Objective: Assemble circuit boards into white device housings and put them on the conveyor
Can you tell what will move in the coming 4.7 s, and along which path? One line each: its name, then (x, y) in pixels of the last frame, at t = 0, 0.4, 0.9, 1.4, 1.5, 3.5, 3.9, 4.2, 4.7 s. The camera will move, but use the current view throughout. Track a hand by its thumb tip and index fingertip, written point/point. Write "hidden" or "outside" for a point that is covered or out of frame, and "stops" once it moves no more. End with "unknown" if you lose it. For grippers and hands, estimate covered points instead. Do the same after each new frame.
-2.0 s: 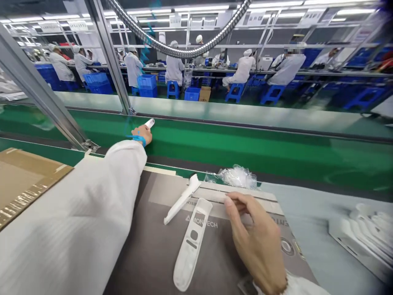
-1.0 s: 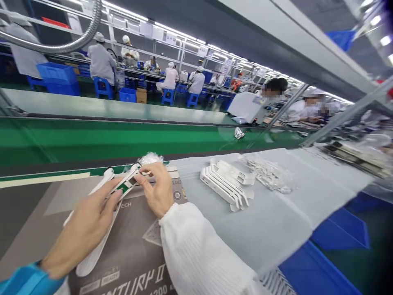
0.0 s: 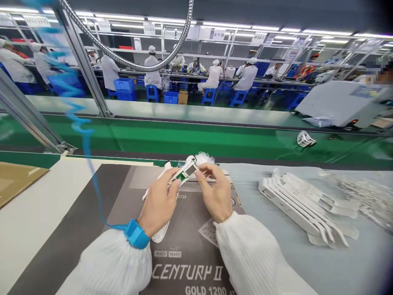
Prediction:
white device body with circuit board: (184, 172) (185, 176) (189, 170) (159, 160) (147, 157) (158, 161) (160, 161) (169, 161) (185, 170)
white plastic housing cover: hidden hidden hidden hidden hidden (267, 198) (271, 207) (255, 198) (183, 173)
left hand: (181, 181)/(185, 172) (182, 183)/(187, 176) (185, 183)/(188, 174) (162, 165)/(160, 161) (151, 159)/(150, 157) (169, 166)/(164, 172) (170, 167)/(167, 171) (166, 162)/(174, 170) (183, 179)/(185, 168)
right hand: (199, 171)/(198, 167) (197, 173)/(193, 178) (197, 169)/(197, 171) (208, 163)/(209, 169) (211, 166)/(213, 168) (271, 208)/(281, 220) (265, 207)/(277, 213) (244, 191)/(244, 194) (188, 175)/(184, 178)

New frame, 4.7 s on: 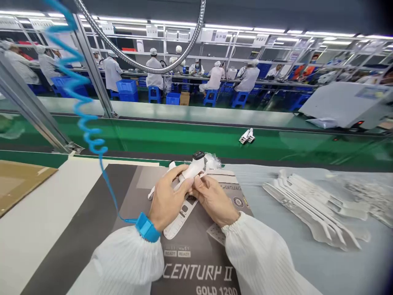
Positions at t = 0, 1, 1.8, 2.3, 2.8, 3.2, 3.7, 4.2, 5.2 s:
white device body with circuit board: (192, 170) (229, 184) (175, 135) (93, 131) stops
white device body with circuit board: (244, 137) (244, 137) (244, 137) (244, 137) (210, 139) (168, 143) (123, 186) (210, 176) (156, 151)
white device body with circuit board: (251, 135) (251, 135) (251, 135) (251, 135) (198, 151) (151, 165) (132, 167) stops
white plastic housing cover: (190, 174) (235, 187) (169, 137) (91, 133) stops
left hand: (192, 179)/(192, 168) (208, 190)/(198, 170) (157, 136)/(152, 140) (211, 134)/(205, 133) unknown
right hand: (197, 175)/(192, 178) (217, 170)/(204, 173) (224, 163)/(218, 165) (226, 166)/(221, 169) (222, 167)/(219, 169) (207, 179)/(210, 170) (207, 175)/(208, 171) (208, 174)/(206, 173) (233, 184)/(232, 186)

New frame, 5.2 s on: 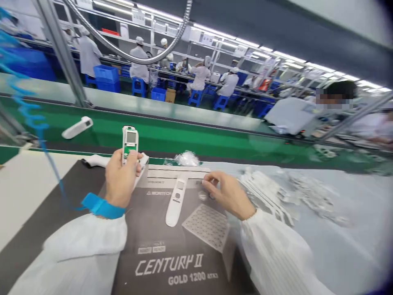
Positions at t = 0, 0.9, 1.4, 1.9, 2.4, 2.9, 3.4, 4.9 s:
white device body with circuit board: (142, 166) (142, 166) (142, 166) (142, 166) (142, 166) (142, 166) (142, 166) (167, 164)
white device body with circuit board: (130, 146) (157, 159) (151, 153) (190, 168) (199, 177) (192, 180) (146, 145) (102, 131)
white plastic housing cover: hidden (230, 185) (169, 168) (188, 172) (198, 180) (191, 181) (146, 145) (102, 131)
white plastic housing cover: hidden hidden (254, 203) (254, 203) (254, 203) (254, 203) (254, 203) (241, 192)
left hand: (139, 150)/(139, 155) (170, 165)/(165, 167) (155, 155)/(154, 164) (178, 177)/(180, 168) (190, 192)/(178, 184) (190, 185)/(192, 169) (149, 148)/(146, 146) (176, 171)/(168, 169)
right hand: (209, 180)/(208, 182) (239, 188)/(234, 186) (183, 175)/(183, 163) (193, 170)/(188, 160) (211, 160)/(198, 171) (193, 171)/(185, 168) (196, 164)/(192, 163) (238, 191)/(238, 192)

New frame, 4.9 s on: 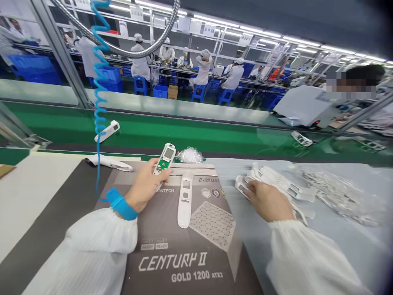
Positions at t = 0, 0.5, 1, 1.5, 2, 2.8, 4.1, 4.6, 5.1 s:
white device body with circuit board: (164, 161) (162, 161) (161, 161) (166, 160) (164, 159) (182, 162) hidden (120, 120) (92, 127)
white device body with circuit board: (109, 162) (109, 162) (109, 162) (109, 162) (109, 162) (109, 162) (109, 162) (109, 162) (133, 165)
white plastic housing cover: (246, 188) (213, 174) (181, 174) (185, 168) (181, 166) (181, 164) hidden (119, 120) (92, 127)
left hand: (175, 168)/(168, 167) (180, 172)/(173, 167) (178, 170)/(170, 172) (180, 173)/(173, 167) (179, 170)/(175, 167) (181, 171)/(177, 163) unknown
right hand: (243, 187)/(243, 188) (213, 165)/(214, 159) (187, 164)/(192, 153) (191, 164)/(189, 153) (192, 167)/(189, 152) (186, 167)/(186, 156) unknown

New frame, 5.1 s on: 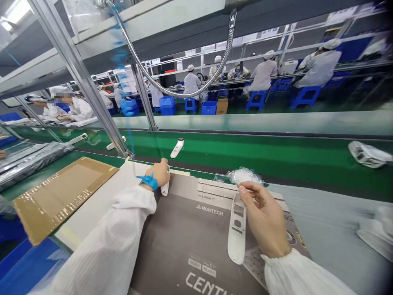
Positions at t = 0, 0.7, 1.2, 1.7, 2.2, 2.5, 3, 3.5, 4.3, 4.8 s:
white device body with circuit board: (185, 179) (216, 188) (199, 184) (205, 188) (217, 189) (217, 185) (239, 189) (257, 210) (196, 164) (205, 140)
white plastic housing cover: hidden hidden hidden outside (231, 212) (228, 205) (238, 191) (257, 211) (196, 164) (205, 140)
right hand: (241, 186)/(241, 185) (232, 197)/(229, 203) (292, 197)/(294, 191) outside (234, 188)/(235, 195) (235, 190)/(228, 192) (238, 191)/(231, 181) (271, 182)/(254, 198) (252, 183)/(245, 186) (253, 187)/(247, 186)

